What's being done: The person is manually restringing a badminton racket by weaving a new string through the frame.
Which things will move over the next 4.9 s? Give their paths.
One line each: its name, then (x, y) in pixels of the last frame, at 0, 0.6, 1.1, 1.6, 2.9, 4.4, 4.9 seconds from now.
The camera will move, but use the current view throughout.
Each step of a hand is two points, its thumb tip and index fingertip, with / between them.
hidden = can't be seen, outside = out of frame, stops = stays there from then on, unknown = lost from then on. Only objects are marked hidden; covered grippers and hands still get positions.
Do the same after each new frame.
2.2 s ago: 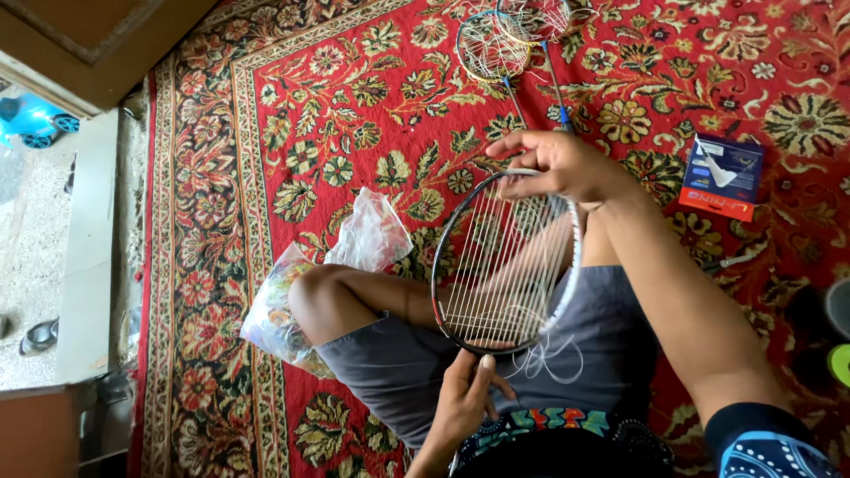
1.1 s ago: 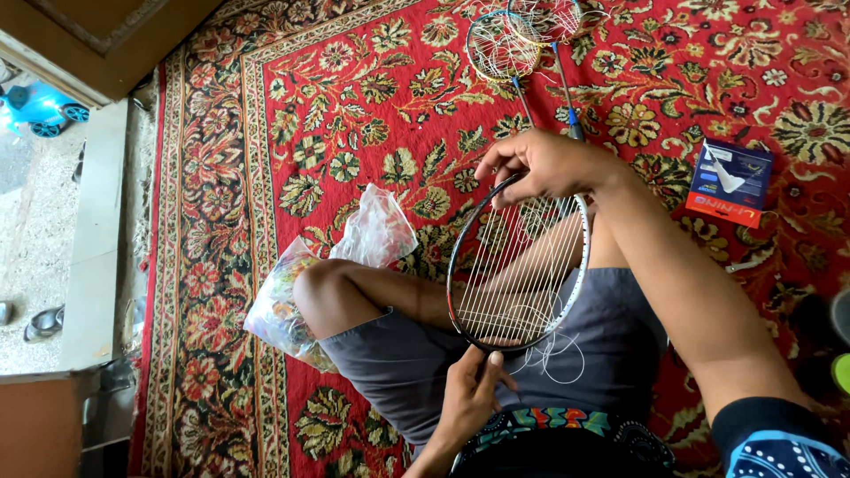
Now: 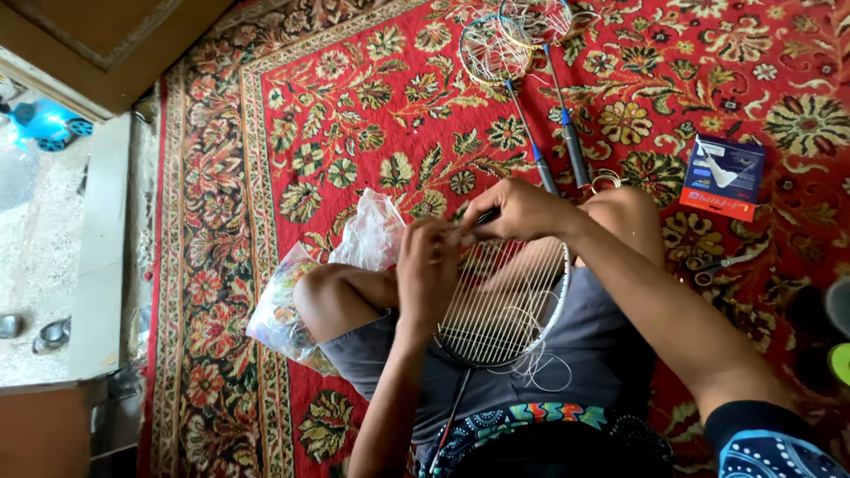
black and white badminton racket: (499, 285) (503, 266) (513, 266) (514, 269) (387, 247) (446, 246) (466, 249)
white racket string: (538, 358) (452, 332) (462, 327) (460, 330) (488, 297) (502, 344) (509, 342)
left hand: (455, 233)/(450, 226) (450, 315)/(439, 286) (456, 323)/(449, 297) (459, 328)/(453, 303) (326, 257)/(347, 269) (365, 251)/(387, 259) (386, 252)/(405, 260)
right hand: (466, 242)/(456, 236) (453, 349)/(448, 356) (457, 300)/(458, 299) (453, 303)/(452, 304) (688, 237)/(696, 238) (503, 314)/(508, 287) (512, 307)/(517, 291)

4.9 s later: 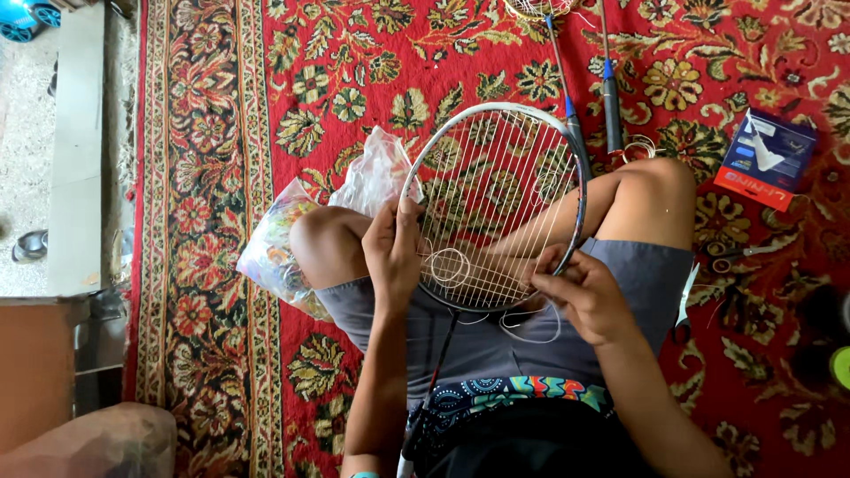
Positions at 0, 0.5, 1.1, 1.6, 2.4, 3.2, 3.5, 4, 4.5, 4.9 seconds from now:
black and white badminton racket: (493, 208) (507, 211) (512, 239) (518, 243) (529, 247) (542, 253) (546, 255) (529, 260) (542, 246) (545, 238)
white racket string: (529, 316) (577, 339) (577, 339) (577, 339) (577, 339) (577, 339) (577, 339) (577, 339) (522, 315) (481, 297)
left hand: (403, 203)/(422, 213) (424, 212)/(433, 183) (439, 238)/(442, 205) (435, 236)/(436, 207) (450, 239)/(451, 209) (467, 239)/(473, 213) (469, 241)/(477, 217) (516, 207)/(521, 196) (467, 263)/(477, 235) (467, 278)/(465, 246)
right hand: (533, 277)/(539, 260) (531, 268)/(542, 231) (557, 207)/(571, 154) (558, 200)/(564, 148) (552, 182)/(553, 131) (542, 186)/(532, 148) (533, 190)/(527, 158) (523, 204)/(502, 173) (525, 167)/(520, 169) (491, 291)/(475, 290)

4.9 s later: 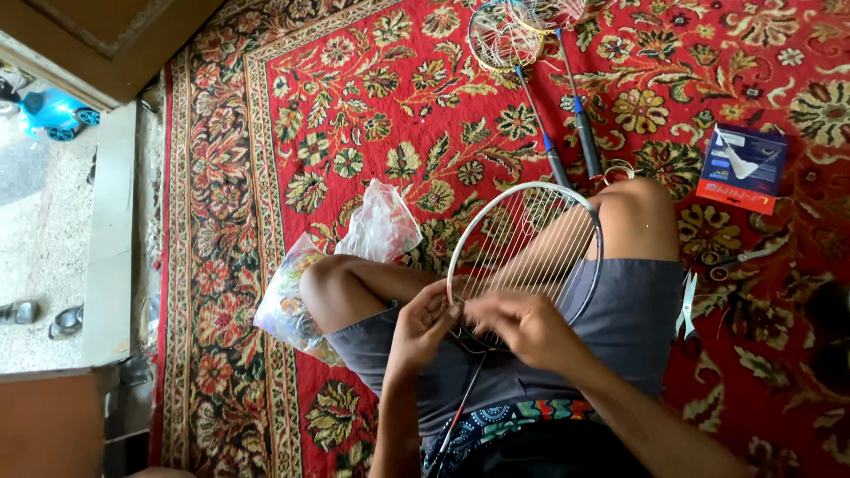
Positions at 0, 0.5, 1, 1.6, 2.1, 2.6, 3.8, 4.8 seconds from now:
black and white badminton racket: (525, 266) (522, 262) (536, 267) (459, 237) (450, 238) (413, 238) (441, 235) (435, 234)
white racket string: (467, 325) (471, 303) (460, 314) (510, 308) (491, 317) (497, 303) (484, 316) (494, 286)
left hand: (460, 311)/(455, 281) (464, 315)/(460, 291) (478, 324)/(474, 304) (400, 201)/(408, 201) (386, 205)/(389, 199) (343, 217)/(350, 209) (375, 206)/(378, 195) (368, 208)/(371, 196)
right hand: (478, 319)/(463, 320) (476, 297)/(478, 299) (464, 306)/(468, 284) (606, 271)/(600, 266) (541, 287)/(553, 296) (603, 253)/(599, 223) (512, 286)/(512, 288) (503, 289)/(503, 281)

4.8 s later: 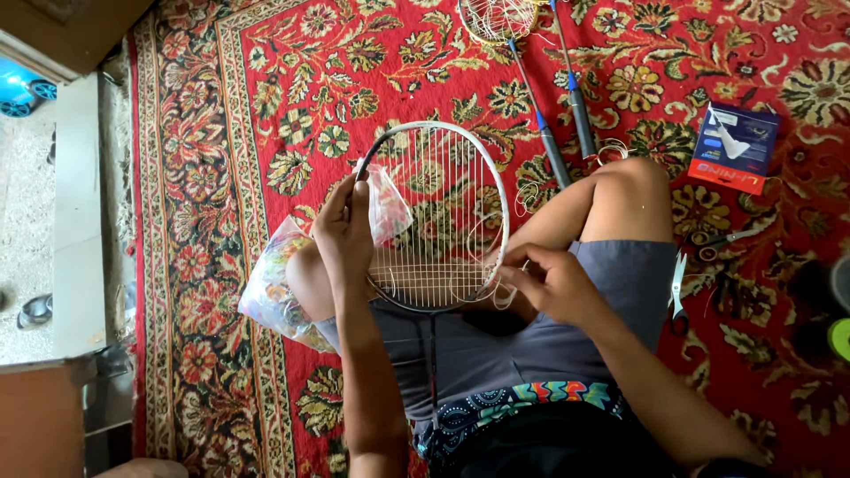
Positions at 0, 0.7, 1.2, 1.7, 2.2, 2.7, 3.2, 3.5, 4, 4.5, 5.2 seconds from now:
black and white badminton racket: (432, 218) (418, 220) (397, 222) (414, 221) (414, 219) (409, 219) (384, 224) (403, 222) (395, 221) (425, 219) (402, 220)
white racket string: (494, 272) (514, 267) (490, 274) (500, 288) (510, 305) (505, 304) (521, 229) (487, 275) (511, 240) (497, 269) (504, 234)
left hand: (359, 190)/(363, 178) (344, 192)/(347, 180) (320, 202)/(326, 192) (343, 195)/(346, 184) (342, 193)/(346, 179) (338, 194)/(341, 182) (312, 205)/(324, 198) (330, 199)/(333, 188) (325, 203)/(327, 192) (352, 190)/(354, 177) (338, 199)/(338, 185)
right hand: (502, 274)/(501, 266) (567, 241)/(571, 210) (585, 251)/(603, 254) (560, 230)/(559, 197) (529, 293)/(529, 309) (527, 306)/(528, 320) (646, 161)/(660, 189) (555, 224)/(565, 190) (601, 211)/(597, 212) (513, 264)/(516, 232) (568, 229)/(594, 257)

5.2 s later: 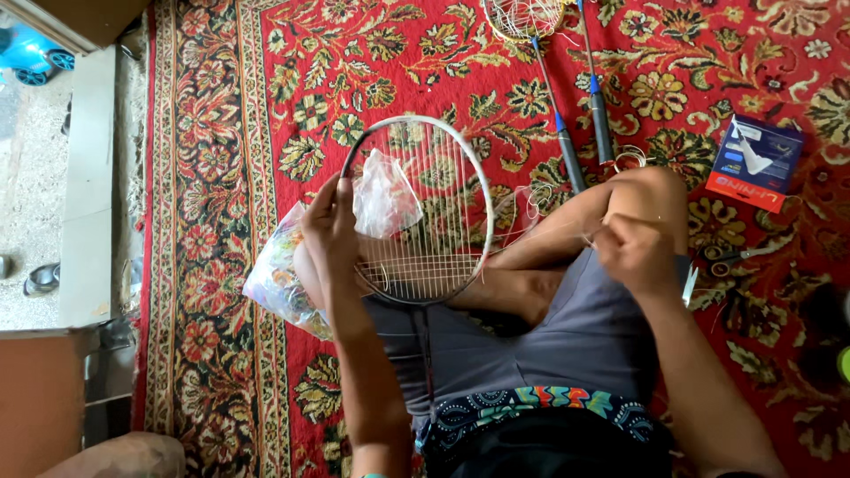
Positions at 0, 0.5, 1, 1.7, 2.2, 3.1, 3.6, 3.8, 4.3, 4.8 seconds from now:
black and white badminton racket: (417, 211) (445, 209) (454, 210) (451, 212) (455, 215) (451, 215) (447, 214) (447, 215) (446, 216) (469, 217)
white racket string: (518, 232) (525, 234) (518, 272) (515, 273) (521, 266) (522, 271) (515, 279) (515, 255) (540, 288) (535, 261)
left hand: (354, 186)/(355, 172) (375, 178)/(376, 166) (384, 180)/(386, 167) (383, 181)/(384, 169) (387, 181)/(390, 169) (380, 185)/(384, 172) (376, 182)/(379, 169) (377, 184)/(381, 171) (380, 184)/(383, 171) (404, 180)/(400, 167)
right hand: (584, 231)/(608, 262) (567, 259)/(570, 247) (509, 292)/(506, 290) (505, 291)/(503, 275) (503, 301)/(510, 280) (530, 295)/(540, 301) (513, 335)/(523, 334) (561, 267)/(557, 247) (587, 267)/(546, 277) (549, 278)/(582, 301)

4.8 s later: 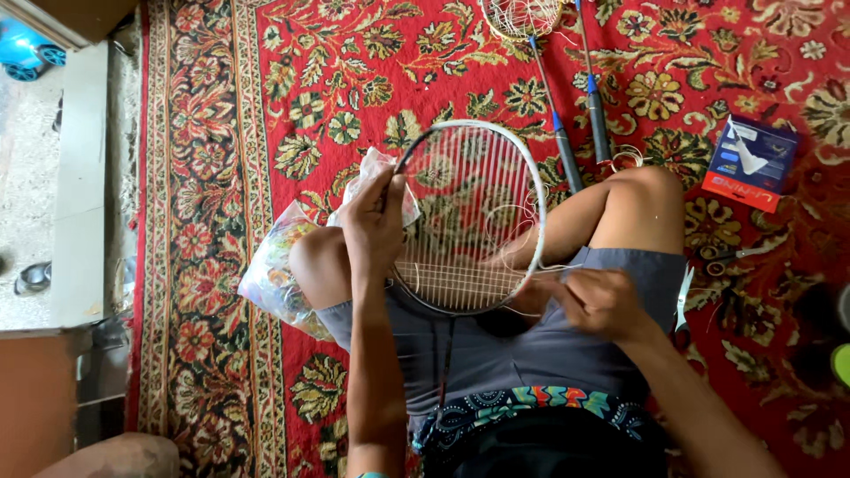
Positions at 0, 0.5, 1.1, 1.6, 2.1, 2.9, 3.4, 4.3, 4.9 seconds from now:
black and white badminton racket: (465, 219) (503, 210) (410, 193) (459, 192) (470, 195) (465, 197) (467, 197) (491, 217) (501, 232)
white racket string: (531, 263) (543, 260) (522, 272) (528, 268) (517, 286) (518, 288) (520, 288) (531, 323) (531, 323)
left hand: (400, 182)/(396, 168) (469, 285)/(474, 280) (402, 266)/(414, 280) (432, 266)/(440, 269) (442, 271)/(447, 269) (436, 282)/(438, 268) (437, 281)/(440, 269) (463, 305)/(467, 312) (473, 308)/(471, 316)
right hand: (545, 280)/(577, 303) (570, 269)/(586, 269) (729, 235)/(666, 219) (563, 258)/(563, 245) (542, 267)/(544, 262) (545, 271)/(547, 267) (549, 270)/(552, 268) (536, 272)/(545, 247) (564, 204)/(570, 181)

